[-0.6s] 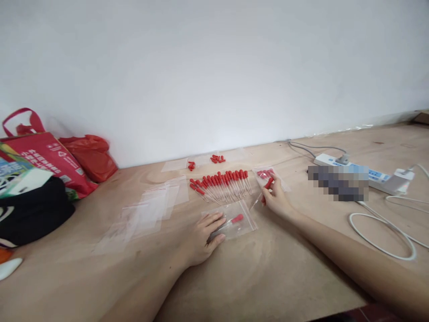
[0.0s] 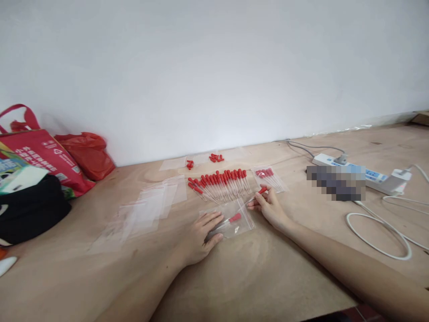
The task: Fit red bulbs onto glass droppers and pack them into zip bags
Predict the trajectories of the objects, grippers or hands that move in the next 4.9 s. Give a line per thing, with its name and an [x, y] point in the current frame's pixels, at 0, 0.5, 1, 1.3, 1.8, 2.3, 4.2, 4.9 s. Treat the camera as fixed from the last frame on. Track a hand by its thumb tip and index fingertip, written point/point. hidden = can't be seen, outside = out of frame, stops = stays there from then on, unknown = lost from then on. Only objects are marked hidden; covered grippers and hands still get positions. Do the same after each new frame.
glass dropper with red bulb: [255, 197] [236, 211] [228, 221] [228, 221] [228, 221] [228, 221] hidden hidden
glass dropper with red bulb: hidden hidden [247, 182] [246, 178] [246, 175] [258, 195] [230, 228] [230, 228]
glass dropper with red bulb: hidden hidden hidden hidden hidden [247, 181] hidden [256, 194]
right hand: [254, 192]/[260, 187] [242, 208]/[242, 214] [244, 201]/[247, 204] [242, 178]/[243, 175] [245, 176]/[246, 168] [256, 191]/[264, 185] unknown

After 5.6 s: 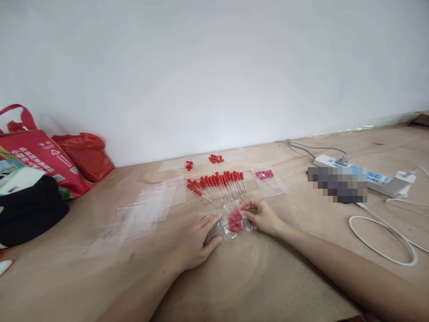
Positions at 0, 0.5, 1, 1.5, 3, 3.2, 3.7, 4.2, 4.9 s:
glass dropper with red bulb: [244, 183] [244, 183] [244, 182] [257, 190] [238, 214] [235, 216] [230, 221] hidden hidden
left hand: [219, 239]/[223, 216] [219, 238]/[226, 218] [220, 239]/[227, 227] [219, 238]/[227, 225] [219, 239]/[227, 222] [219, 239]/[227, 221] [219, 239]/[230, 224] [220, 239]/[231, 224] [221, 243]/[231, 230]
right hand: [238, 213]/[240, 211] [244, 199]/[245, 200] [244, 183]/[244, 176] [256, 187]/[261, 174] [246, 206]/[245, 205] [241, 212]/[243, 208] [237, 218]/[242, 218] [235, 215]/[244, 226] [241, 216]/[249, 217]

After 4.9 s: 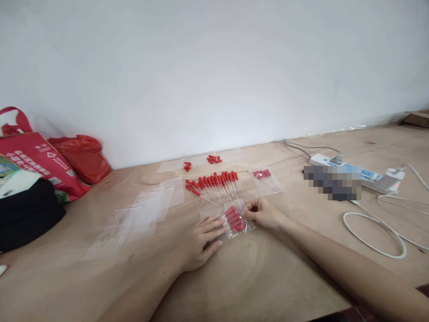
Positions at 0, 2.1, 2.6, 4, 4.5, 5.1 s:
clear zip bag: [229, 222] [266, 183] stops
clear zip bag: hidden [143, 203] [221, 227] [221, 226] [224, 220] [226, 225]
glass dropper with red bulb: [239, 184] [239, 183] [256, 198] [235, 221] [232, 223] [232, 230]
left hand: [220, 243]/[230, 229] [144, 206]/[147, 205] [232, 243]/[236, 226] [228, 250]/[241, 230] [217, 245]/[225, 224] [221, 245]/[229, 229]
right hand: [239, 215]/[247, 216] [233, 181]/[232, 175] [252, 198]/[258, 179] [241, 219]/[233, 215] [247, 227]/[245, 220] [245, 225]/[245, 225]

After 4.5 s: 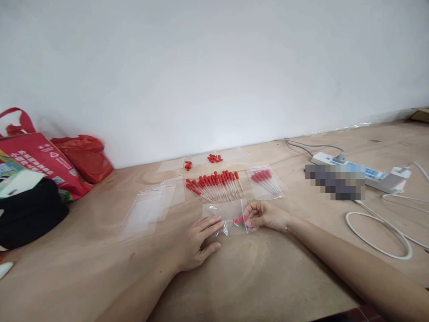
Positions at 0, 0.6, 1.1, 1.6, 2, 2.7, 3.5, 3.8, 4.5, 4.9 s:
clear zip bag: [225, 219] [226, 224] stops
glass dropper with red bulb: [233, 222] [233, 229] [231, 233] stops
glass dropper with red bulb: [239, 183] [239, 183] [239, 183] [250, 178] [260, 195] [238, 216] [230, 226] stops
glass dropper with red bulb: hidden hidden hidden hidden hidden hidden hidden [236, 185] [238, 184] [255, 187]
left hand: [217, 244]/[225, 223] [221, 244]/[229, 228] [221, 245]/[229, 232] [221, 246]/[228, 231] [221, 245]/[229, 231] [221, 246]/[228, 222] [221, 246]/[226, 221] [219, 244]/[228, 228] stops
right hand: [247, 226]/[245, 219] [245, 225]/[245, 225] [244, 183]/[242, 180] [247, 179]/[248, 165] [258, 193]/[264, 183] [243, 216]/[242, 213] [237, 222]/[240, 221] [243, 202]/[244, 204] [236, 185]/[235, 182] [253, 189]/[254, 171]

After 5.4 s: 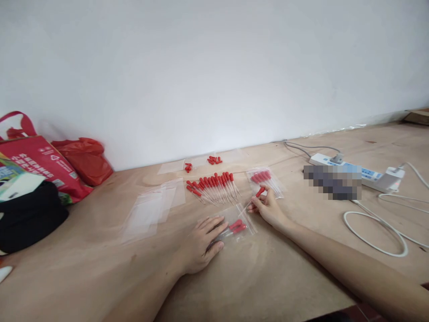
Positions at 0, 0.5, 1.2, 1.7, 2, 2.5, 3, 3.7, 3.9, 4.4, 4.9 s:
glass dropper with red bulb: [255, 199] [236, 217] [229, 226] [229, 226] [229, 226] [229, 226] [229, 226] hidden hidden hidden hidden
glass dropper with red bulb: hidden hidden [235, 185] [235, 184] [244, 177] [258, 196] [253, 200] [230, 221] [228, 221] [227, 221] hidden
glass dropper with red bulb: hidden hidden hidden hidden hidden hidden hidden hidden hidden [233, 185] [250, 180]
right hand: [251, 197]/[259, 188] [241, 212]/[240, 213] [243, 190]/[243, 191] [229, 175]/[232, 174] [241, 166]/[239, 170] [267, 184]/[267, 186] [258, 191]/[261, 192] [237, 213]/[237, 213] [236, 215]/[237, 222] [237, 185]/[236, 181] [247, 185]/[244, 176]

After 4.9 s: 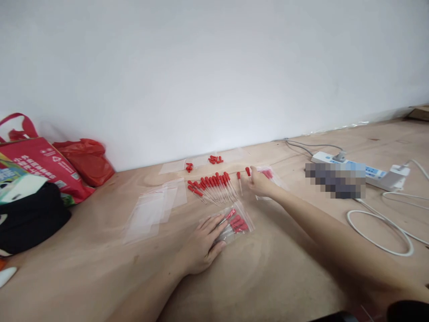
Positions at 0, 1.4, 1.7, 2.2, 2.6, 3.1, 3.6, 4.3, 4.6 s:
clear zip bag: [229, 224] [230, 225] [231, 224] [230, 224] [229, 224] [246, 212] [265, 182] stops
glass dropper with red bulb: [251, 180] [230, 219] [228, 221] hidden hidden hidden hidden hidden hidden
left hand: [223, 243]/[230, 223] [224, 244]/[228, 219] [223, 244]/[229, 221] [223, 244]/[231, 224] [224, 244]/[232, 224] [224, 245]/[230, 223] [222, 243]/[227, 219] [160, 212]/[148, 215] [154, 213]/[154, 219]
right hand: [248, 185]/[245, 175] [237, 209]/[243, 207] [235, 214]/[242, 213] [240, 207]/[242, 213] [240, 224]/[247, 223] [257, 202]/[264, 198] [263, 164]/[262, 159] [246, 183]/[247, 183] [244, 183]/[243, 181]

